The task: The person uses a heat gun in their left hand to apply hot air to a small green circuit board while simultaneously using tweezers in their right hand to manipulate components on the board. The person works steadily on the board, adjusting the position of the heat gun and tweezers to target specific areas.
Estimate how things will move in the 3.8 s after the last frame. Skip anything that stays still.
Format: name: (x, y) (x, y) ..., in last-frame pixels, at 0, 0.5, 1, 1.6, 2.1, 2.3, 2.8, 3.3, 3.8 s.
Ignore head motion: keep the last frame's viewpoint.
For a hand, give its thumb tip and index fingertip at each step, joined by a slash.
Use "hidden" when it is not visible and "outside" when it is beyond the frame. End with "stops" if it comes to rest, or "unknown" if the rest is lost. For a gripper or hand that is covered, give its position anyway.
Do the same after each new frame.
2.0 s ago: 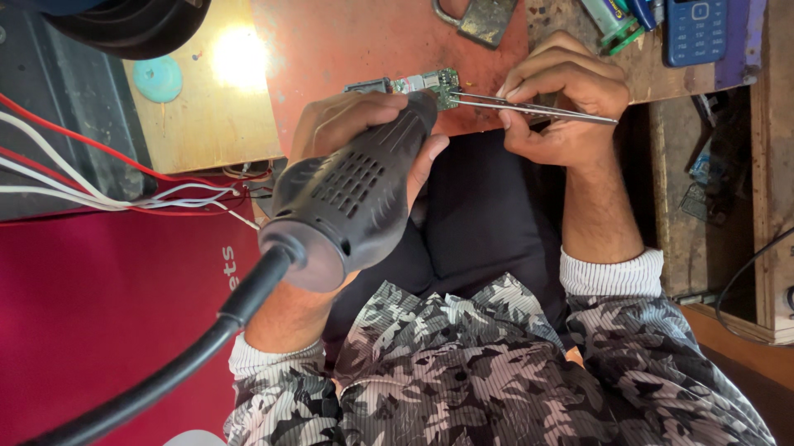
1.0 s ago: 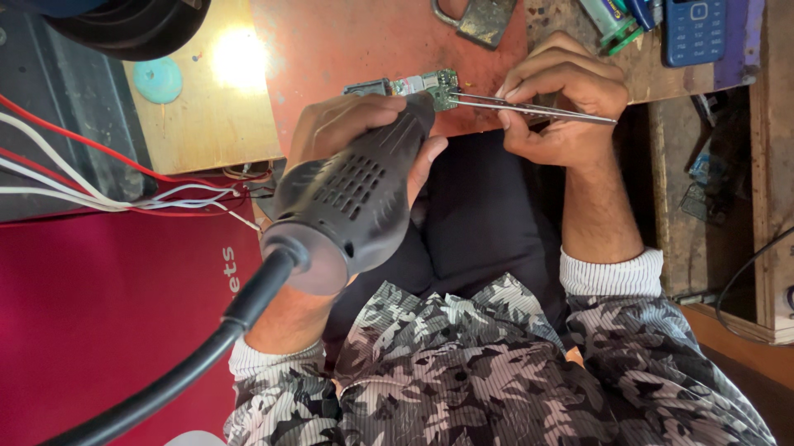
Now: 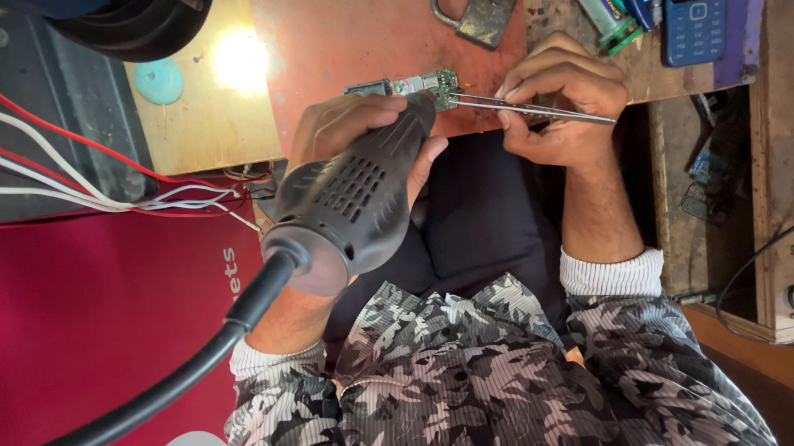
black heat gun: (355, 187) (355, 184) (355, 186) (260, 230) (248, 233) (250, 230) (249, 229) (249, 227) (255, 224)
left hand: (442, 147)/(389, 99) (442, 148)/(390, 105) (446, 144)/(390, 98) (404, 145)/(326, 113) (396, 144)/(307, 121) (396, 142)/(311, 122) (396, 142)/(311, 115) (396, 138)/(314, 113) (399, 139)/(321, 117)

